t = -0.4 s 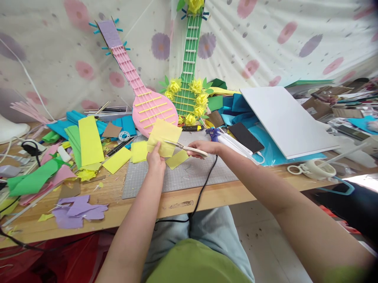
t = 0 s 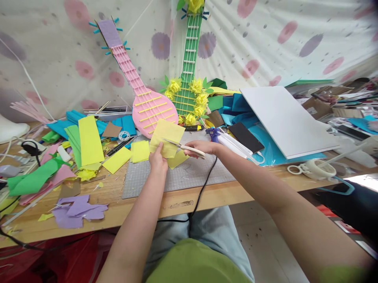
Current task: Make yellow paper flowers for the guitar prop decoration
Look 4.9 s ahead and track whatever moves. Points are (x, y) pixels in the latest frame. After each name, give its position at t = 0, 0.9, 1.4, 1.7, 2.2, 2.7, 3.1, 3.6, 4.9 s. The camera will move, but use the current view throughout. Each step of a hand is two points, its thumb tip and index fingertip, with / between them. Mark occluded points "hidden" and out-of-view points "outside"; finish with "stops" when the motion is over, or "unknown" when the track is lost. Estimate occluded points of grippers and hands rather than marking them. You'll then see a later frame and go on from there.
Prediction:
white-handled scissors: (186, 148) (185, 148) (185, 148) (185, 147) (183, 147) (180, 145) (182, 144) (181, 134) (193, 135)
large yellow paper sheet: (167, 138) (170, 139) (168, 142) (166, 146) (163, 147) (163, 147) (158, 146) (166, 142) (155, 137)
left hand: (163, 142)/(158, 140) (165, 142)/(161, 140) (166, 142)/(162, 140) (166, 142)/(162, 141) (160, 139)/(159, 140) (160, 138)/(159, 139) (154, 138)/(153, 139) (167, 131)/(166, 132) (150, 141)/(148, 136)
right hand: (182, 154)/(189, 154) (179, 156)/(187, 154) (179, 155)/(188, 153) (178, 154)/(187, 153) (180, 149)/(182, 156) (176, 148)/(181, 153) (179, 147)/(182, 153) (171, 146)/(177, 140) (192, 142)/(196, 138)

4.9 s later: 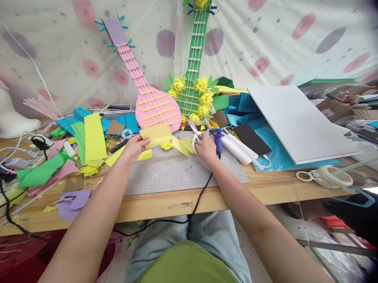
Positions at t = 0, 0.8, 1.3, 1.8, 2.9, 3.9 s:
white-handled scissors: (196, 134) (180, 133) (176, 136) (184, 139) (182, 146) (191, 142)
large yellow paper sheet: (156, 135) (165, 137) (162, 144) (150, 139) (149, 136) (136, 140)
left hand: (151, 140)/(149, 135) (162, 144)/(160, 141) (169, 147)/(165, 140) (155, 139)/(150, 136) (156, 136)/(149, 132) (140, 143)/(138, 138)
right hand: (194, 142)/(198, 138) (168, 136)/(177, 132) (168, 144)/(174, 138) (176, 139)/(179, 145) (175, 148)/(181, 154) (186, 144)/(192, 148)

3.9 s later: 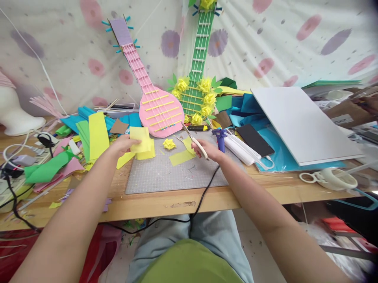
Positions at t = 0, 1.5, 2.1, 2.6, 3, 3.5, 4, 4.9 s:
white-handled scissors: (195, 141) (199, 132) (201, 136) stops
large yellow paper sheet: (140, 139) (146, 148) stops
yellow paper strip: (181, 157) (177, 147) (172, 150) (169, 149) (165, 150) (165, 150) (168, 149) (169, 149)
small yellow paper piece: (188, 145) (188, 145) (190, 141) (170, 147) (161, 152) (161, 152) (166, 153) (169, 152)
left hand: (145, 142)/(142, 137) (179, 146)/(175, 144) (172, 146)/(173, 145) (159, 142)/(171, 140) (165, 145)/(170, 141) (162, 145)/(169, 140) (164, 145)/(171, 139) (170, 146)/(171, 140)
right hand: (190, 144)/(195, 148) (200, 137)/(203, 130) (192, 146)/(192, 145) (178, 142)/(181, 144) (170, 148)/(174, 148) (171, 151)/(176, 146) stops

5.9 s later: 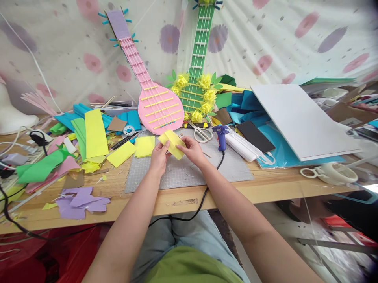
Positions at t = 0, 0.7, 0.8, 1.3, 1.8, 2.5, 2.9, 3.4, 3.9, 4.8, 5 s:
yellow paper strip: (172, 145) (175, 143) (174, 143) (176, 142) (188, 143) (189, 140) (185, 137) (181, 145) (179, 148) stops
small yellow paper piece: (175, 142) hidden hidden hidden hidden hidden hidden (130, 150) stops
left hand: (171, 141)/(170, 140) (168, 144)/(162, 143) (169, 145)/(162, 143) (172, 143)/(165, 140) (140, 139)/(134, 134) (146, 147)/(146, 147) (142, 140)/(139, 134) (184, 150)/(181, 137) (179, 147)/(177, 142) stops
right hand: (176, 147)/(179, 145) (177, 145)/(182, 135) (177, 145)/(182, 135) (179, 143)/(185, 134) (191, 142)/(197, 137) (191, 140)/(196, 134) (188, 138)/(194, 132) (181, 144)/(185, 135) stops

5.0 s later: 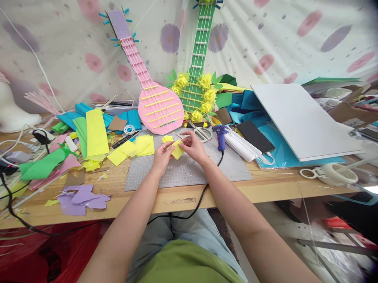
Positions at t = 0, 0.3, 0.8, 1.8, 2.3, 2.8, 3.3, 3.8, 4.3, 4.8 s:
left hand: (175, 145)/(175, 142) (174, 150)/(175, 140) (174, 147)/(174, 145) (173, 149)/(173, 146) (176, 149)/(173, 148) (173, 146)/(167, 141) (175, 148)/(172, 151) (176, 148)/(175, 150) stops
right hand: (179, 145)/(182, 136) (183, 142)/(186, 136) (182, 145)/(183, 139) (182, 149)/(181, 148) (182, 151)/(180, 149) (176, 147)/(180, 139) stops

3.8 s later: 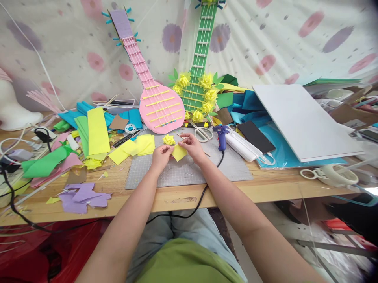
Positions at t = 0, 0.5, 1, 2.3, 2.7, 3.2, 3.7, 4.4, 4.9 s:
white-handled scissors: (202, 133) (202, 133) (202, 133) (201, 136) (190, 148) (186, 149) stops
yellow paper strip: (179, 153) (180, 151) (176, 148) (163, 139) (158, 138) (163, 138) (164, 138) (165, 139) (166, 140)
left hand: (177, 147)/(176, 149) (180, 150)/(177, 148) (178, 149)/(175, 147) (163, 141)/(162, 140) (157, 140)/(156, 138) (162, 141)/(162, 139) (162, 141)/(161, 138) (164, 142)/(164, 138) (165, 142)/(165, 138)
right hand: (178, 142)/(182, 137) (180, 141)/(182, 138) (178, 146)/(181, 138) (204, 141)/(206, 141) (186, 154)/(188, 151) (183, 155)/(187, 156) stops

